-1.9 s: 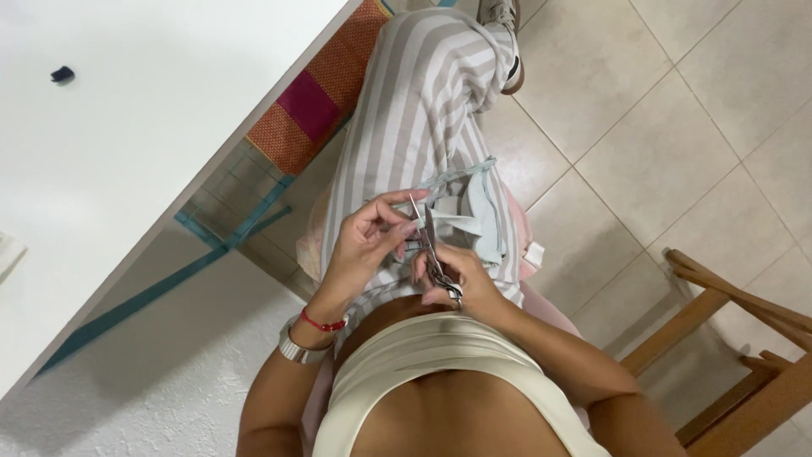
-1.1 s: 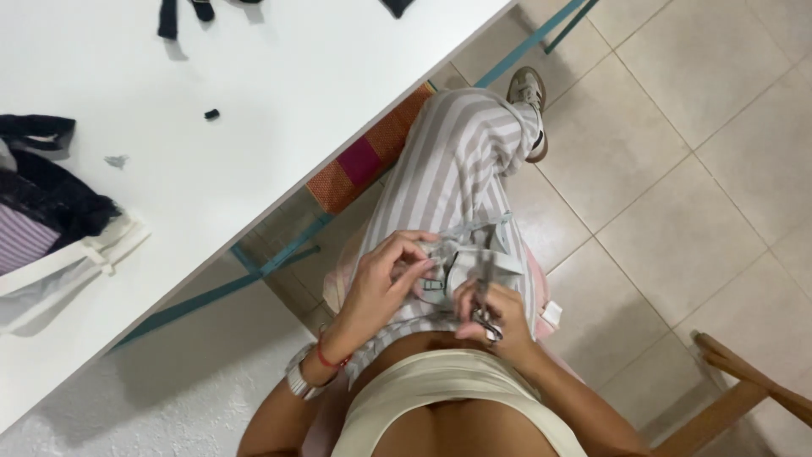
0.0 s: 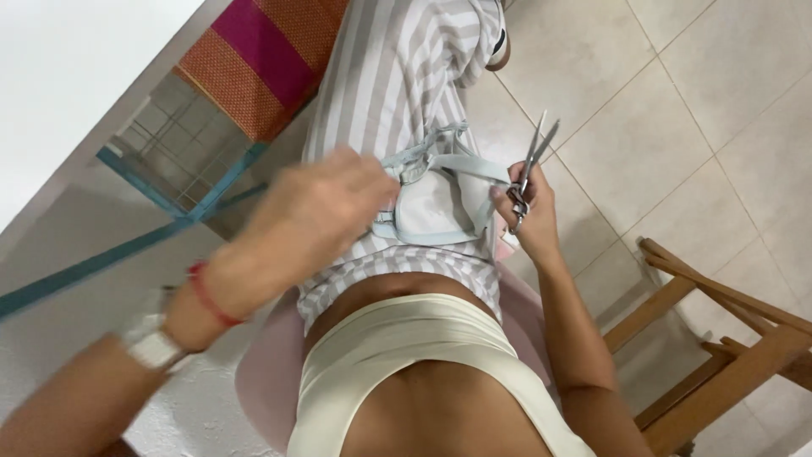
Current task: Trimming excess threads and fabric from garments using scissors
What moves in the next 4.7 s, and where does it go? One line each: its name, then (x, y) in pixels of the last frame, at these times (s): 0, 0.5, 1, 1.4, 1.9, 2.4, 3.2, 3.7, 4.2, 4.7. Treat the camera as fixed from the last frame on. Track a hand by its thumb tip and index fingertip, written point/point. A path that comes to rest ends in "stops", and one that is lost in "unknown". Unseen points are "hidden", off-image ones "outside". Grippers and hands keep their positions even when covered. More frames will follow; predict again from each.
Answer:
metal scissors: (528, 171) (471, 231) (473, 153) (510, 145) (425, 172) (394, 236) (501, 190) (493, 221) (463, 249) (429, 238)
pale blue bra: (438, 197) (422, 222) (437, 215) (415, 171) (404, 149) (426, 144) (414, 237) (396, 219) (416, 197) (409, 206)
left hand: (373, 188)/(385, 186) (412, 259)/(408, 245) (373, 217)/(389, 158) (362, 179)/(379, 138) (375, 173)/(380, 134) (357, 197)/(354, 162) (349, 345)/(362, 337) (443, 190)/(455, 175) (430, 210)/(431, 192) (393, 221)/(378, 208)
right hand: (493, 191)/(511, 183) (432, 273)/(439, 211) (445, 176)/(451, 152) (435, 182)/(478, 162) (383, 204)/(421, 183) (389, 223)/(377, 215) (462, 266)/(470, 204) (468, 277)/(465, 229) (457, 303)/(446, 274) (431, 285)/(428, 256)

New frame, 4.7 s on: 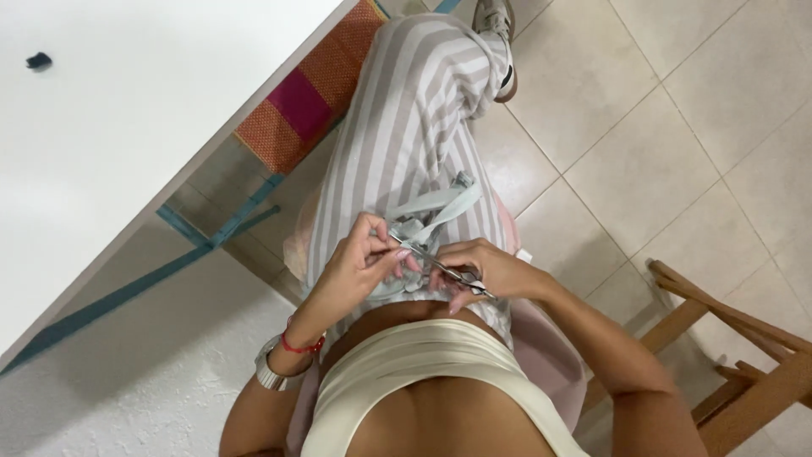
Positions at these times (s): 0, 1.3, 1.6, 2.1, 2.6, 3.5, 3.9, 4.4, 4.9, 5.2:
metal scissors: (440, 267) (439, 261) (438, 263) (445, 252) (423, 225) (452, 284) (446, 281) (442, 284) (435, 277) (435, 276)
pale blue bra: (421, 235) (415, 232) (415, 233) (413, 218) (406, 222) (415, 214) (421, 214) stops
left hand: (406, 249)/(391, 236) (394, 256)/(400, 268) (397, 255)/(402, 268) (393, 239)/(400, 247) (321, 213)/(333, 206) (406, 237)/(403, 237) (431, 266)/(417, 270) (425, 268)/(416, 267) stops
right hand: (443, 314)/(440, 284) (442, 309)/(452, 278) (439, 307)/(450, 279) (431, 288)/(440, 268) (405, 249)/(410, 232) (443, 341)/(448, 314) (440, 338)/(437, 312) (446, 344)/(442, 324) (440, 342)/(439, 317) (445, 336)/(433, 315)

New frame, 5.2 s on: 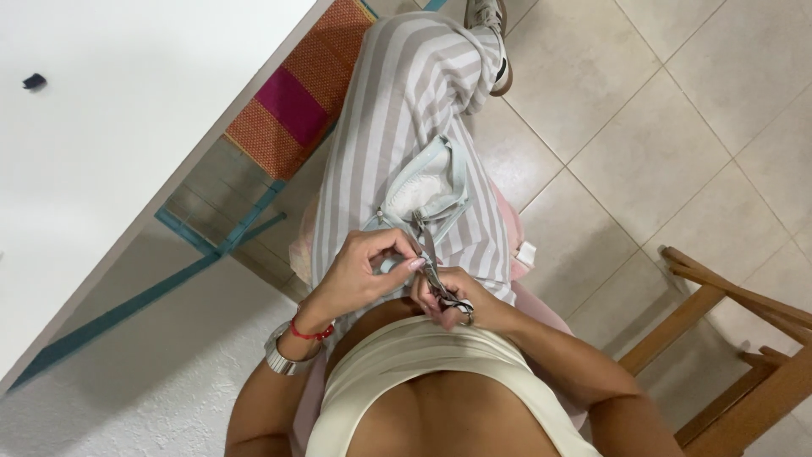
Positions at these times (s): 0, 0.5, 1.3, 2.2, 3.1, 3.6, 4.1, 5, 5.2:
metal scissors: (434, 273) (476, 241) (458, 234) (435, 221) (68, 79) (70, 36) (63, 33) (515, 48) (595, 86)
pale blue bra: (419, 212) (420, 218) (413, 215) (414, 215) (392, 221) stops
small pale blue fabric scrap: hidden hidden (413, 252) (397, 252) (223, 173) (81, 109) (81, 109) hidden hidden
small metal strap fitting: hidden hidden hidden hidden (310, 257) (229, 248) (134, 358) hidden hidden
left hand: (419, 264)/(412, 265) (410, 255)/(409, 257) (403, 252)/(404, 253) (388, 248)/(390, 252) (307, 269)/(305, 266) (230, 258)/(241, 257) (123, 365)/(130, 346) outside outside
right hand: (445, 332)/(434, 312) (432, 270)/(438, 261) (415, 254)/(419, 249) (401, 251)/(406, 244) (117, 111)/(130, 114) (205, 61)/(65, 20) (211, 135)/(6, 11) (433, 67)/outside (531, 105)/(549, 70)

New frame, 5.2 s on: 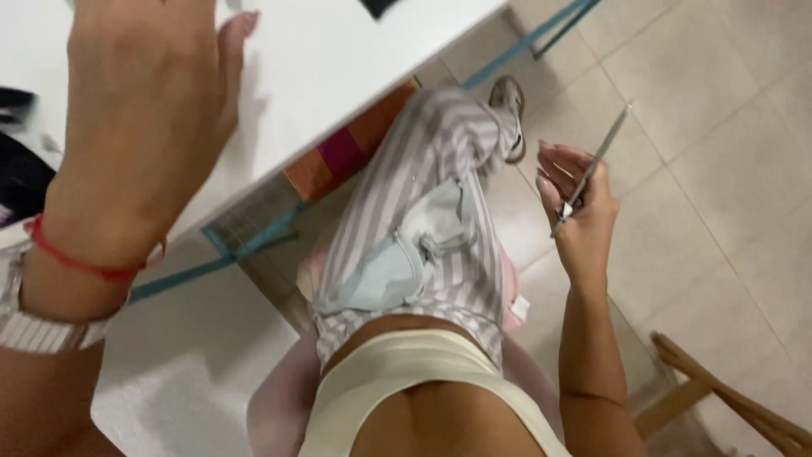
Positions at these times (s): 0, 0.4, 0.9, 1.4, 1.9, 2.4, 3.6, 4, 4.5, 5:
metal scissors: (589, 173) (486, 200) (527, 198) (515, 203) (507, 205) (500, 212) (447, 285) (453, 279) (458, 281) (451, 281)
pale blue bra: (406, 251) (415, 242) (418, 236) (387, 222) (419, 248) (419, 256) (428, 233) stops
left hand: (256, 29)/outside (404, 265)/(392, 233) (386, 246)/(394, 237) (357, 194)/(376, 176) (386, 241)/(394, 242) (461, 293)/(456, 258) (412, 222)/(415, 232) (419, 227)/(414, 235) (425, 243)/(421, 241) (432, 250)/(426, 260)
right hand: (537, 178)/(554, 154) (452, 211)/(481, 205) (473, 206)/(511, 191) (456, 218)/(495, 201) (468, 212)/(486, 205) (481, 209)/(485, 200) (445, 326)/(440, 311) (430, 310)/(442, 289) (445, 319)/(454, 300) (453, 328)/(439, 307)

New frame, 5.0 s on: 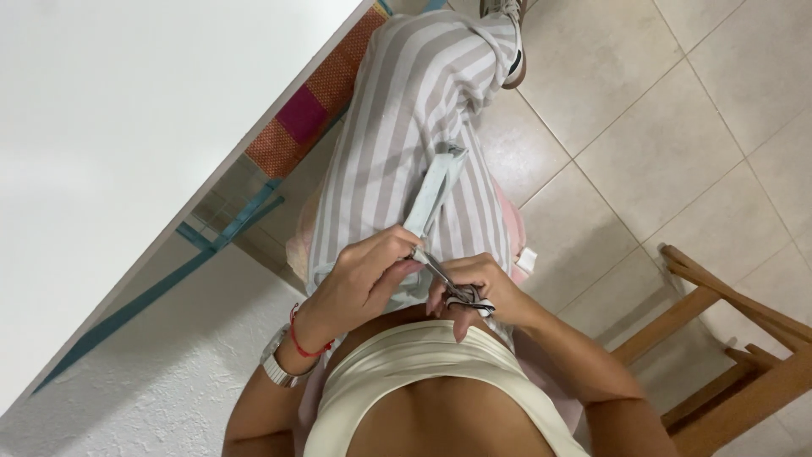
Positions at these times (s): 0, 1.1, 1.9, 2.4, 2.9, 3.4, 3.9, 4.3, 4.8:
metal scissors: (447, 282) (437, 280) (433, 277) (433, 274) (434, 253) (437, 238) (441, 229) (438, 215) (439, 213)
left hand: (417, 258)/(413, 269) (419, 261)/(407, 276) (419, 256)/(406, 272) (421, 257)/(409, 274) (420, 259)/(412, 272) (402, 259)/(406, 260) (382, 258)/(403, 231) (391, 261)/(386, 238) (394, 263)/(395, 262)
right hand: (454, 343)/(436, 311) (430, 344)/(430, 316) (431, 337)/(427, 309) (429, 335)/(426, 310) (426, 316)/(431, 297) (413, 252)/(416, 234) (421, 223)/(422, 216) (410, 253)/(416, 249) (411, 248)/(416, 249)

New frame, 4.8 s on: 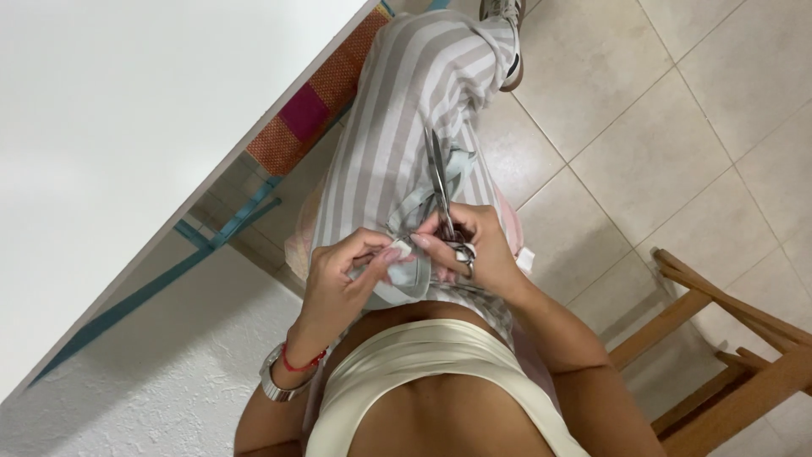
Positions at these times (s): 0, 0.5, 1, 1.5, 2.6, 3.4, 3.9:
metal scissors: (444, 206) (453, 278) (441, 299) (442, 298) (436, 294) (427, 290) (417, 267)
pale blue bra: (414, 231) (409, 236) (408, 231) (410, 230) (416, 227) (421, 226) (423, 217)
left hand: (400, 254)/(401, 254) (375, 243)/(381, 252) (372, 242)/(377, 249) (372, 242)/(380, 250) (387, 244)/(392, 256) (396, 249)/(397, 262) (390, 241)/(392, 254)
right hand: (416, 240)/(421, 242) (463, 329)/(435, 309) (464, 360)/(433, 346) (463, 357)/(434, 345) (458, 348)/(419, 341) (430, 341)/(403, 319) (409, 320)/(400, 303)

